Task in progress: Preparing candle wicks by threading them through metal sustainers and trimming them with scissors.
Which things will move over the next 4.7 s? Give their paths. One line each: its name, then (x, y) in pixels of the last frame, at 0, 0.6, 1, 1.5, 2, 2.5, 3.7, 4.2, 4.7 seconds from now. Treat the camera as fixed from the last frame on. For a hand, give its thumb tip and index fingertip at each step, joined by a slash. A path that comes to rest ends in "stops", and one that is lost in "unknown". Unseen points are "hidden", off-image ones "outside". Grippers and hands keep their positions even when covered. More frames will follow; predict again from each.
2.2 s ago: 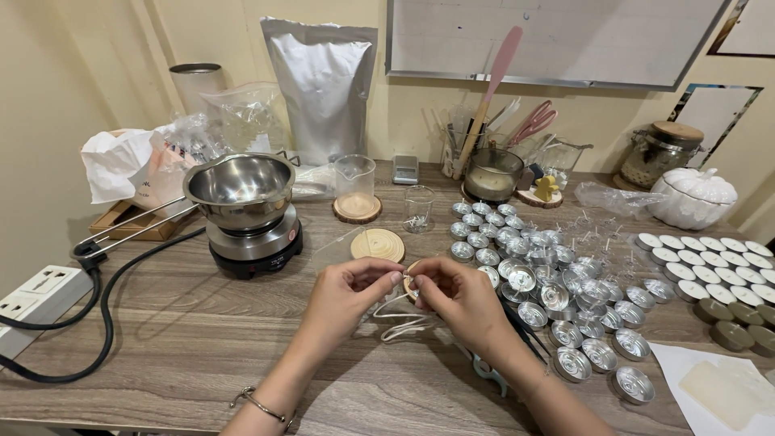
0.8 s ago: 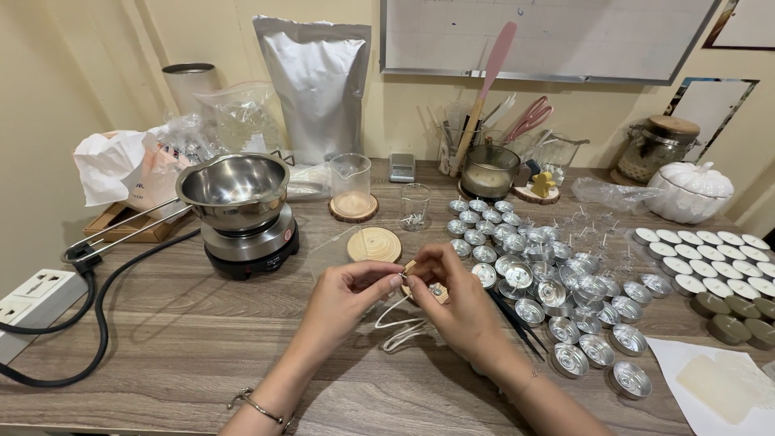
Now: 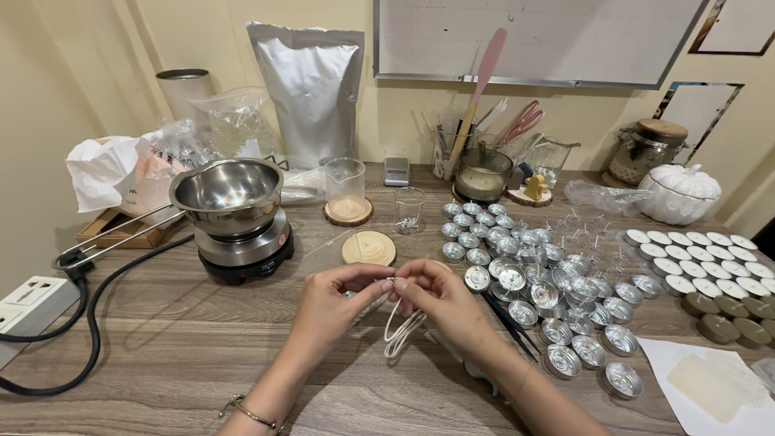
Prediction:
white wick string: (400, 328) (395, 328) (391, 321) (397, 327) (393, 327) (392, 324) (379, 322) stops
light blue scissors: (476, 369) (476, 369) (476, 369) (476, 369) (476, 369) (476, 369) (412, 330) (399, 315) (396, 314)
right hand: (400, 283)/(397, 276) (399, 289)/(395, 285) (399, 288)/(395, 282) (401, 287)/(395, 283) (400, 288)/(394, 286) (447, 311)/(454, 302) (418, 352)/(396, 335) (411, 324)/(383, 328) (409, 320)/(381, 323)

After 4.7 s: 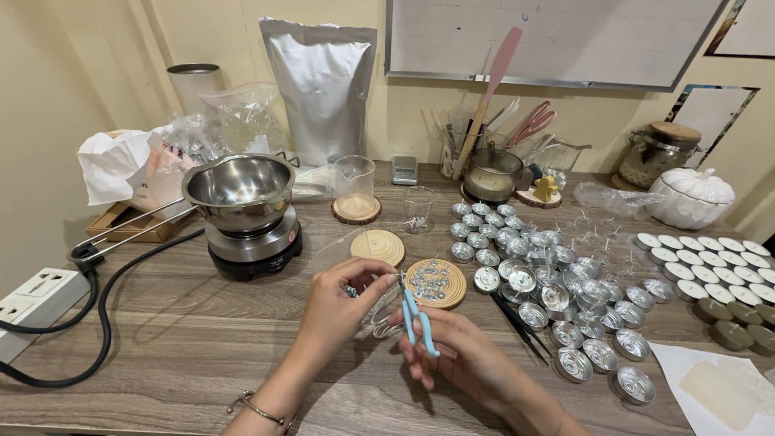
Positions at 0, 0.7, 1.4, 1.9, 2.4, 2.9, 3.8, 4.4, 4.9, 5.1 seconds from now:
white wick string: (384, 322) (406, 339) (406, 339) (403, 342) (397, 331) (421, 328) (442, 353) (444, 346) stops
light blue scissors: (414, 314) (476, 366) (489, 358) (488, 369) stops
left hand: (390, 279)/(391, 272) (408, 291)/(406, 284) (406, 290)/(401, 282) (352, 278)/(347, 268) (361, 287)/(357, 289) (374, 273)/(367, 272) (403, 285)/(407, 281) (404, 294)/(406, 284) stops
right hand: (421, 320)/(393, 322) (480, 384)/(477, 350) (487, 370)/(487, 345) (436, 346)/(427, 333) (433, 313)/(423, 322) (431, 300)/(423, 299) (417, 296)/(414, 297) (418, 296)/(414, 286) stops

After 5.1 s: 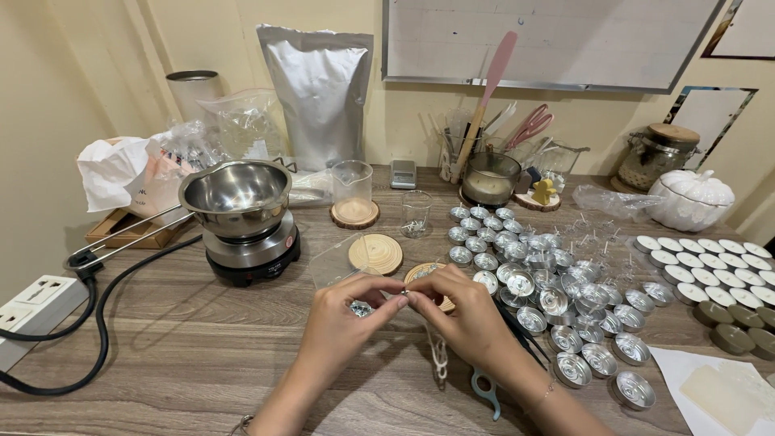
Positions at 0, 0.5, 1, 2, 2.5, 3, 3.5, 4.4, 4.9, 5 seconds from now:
white wick string: (437, 350) (449, 350) (432, 338) (440, 344) (439, 334) (438, 341) (429, 341) (411, 334) (404, 318) (405, 319)
light blue scissors: (482, 379) (482, 379) (482, 379) (482, 379) (482, 379) (482, 379) (482, 379) (482, 379) (474, 354) (476, 358)
small metal wick sustainer: (404, 292) (403, 293) (402, 290) (403, 293) (403, 293) (403, 293) (402, 292) (391, 287) (386, 283) (386, 282)
left hand: (401, 303)/(402, 285) (400, 302)/(400, 290) (399, 299)/(401, 285) (403, 304)/(402, 288) (399, 301)/(399, 289) (398, 300)/(400, 289) (396, 299)/(397, 290) (388, 295)/(388, 292) (381, 288)/(383, 284) (380, 290)/(382, 285)
right hand: (411, 301)/(408, 293) (415, 298)/(411, 287) (409, 300)/(411, 284) (411, 299)/(411, 294) (410, 299)/(412, 294) (409, 300)/(412, 297) (412, 299)/(412, 295) (434, 297)/(437, 283) (494, 367)/(493, 360) (493, 374)/(493, 358)

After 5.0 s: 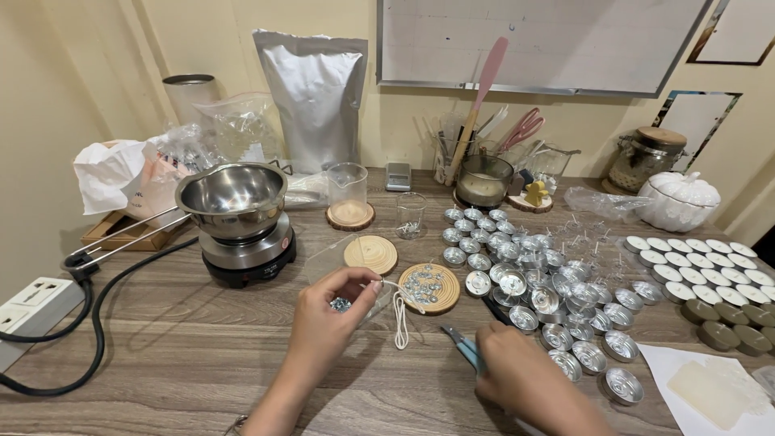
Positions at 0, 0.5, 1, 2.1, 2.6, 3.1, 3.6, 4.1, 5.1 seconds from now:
white wick string: (401, 317) (379, 310) (378, 309) (413, 323) (413, 323) (413, 323) (413, 323) (402, 318) (411, 324)
light blue scissors: (470, 354) (405, 335) (405, 324) (462, 374) (455, 365) (448, 365) stops
left hand: (376, 288)/(378, 284) (376, 283)/(376, 278) (377, 283)/(378, 276) (376, 284)/(376, 278) (467, 277)/(460, 266) (438, 280)/(440, 265) (367, 272)/(360, 266) (350, 286)/(349, 286) (350, 286)/(351, 286)
right hand: (487, 371)/(487, 356) (408, 344)/(392, 331) (409, 337)/(387, 322) (469, 390)/(453, 358) (472, 374)/(452, 348) (462, 370)/(448, 345) (455, 359)/(446, 342) (420, 307)/(435, 312) (431, 318)/(442, 299)

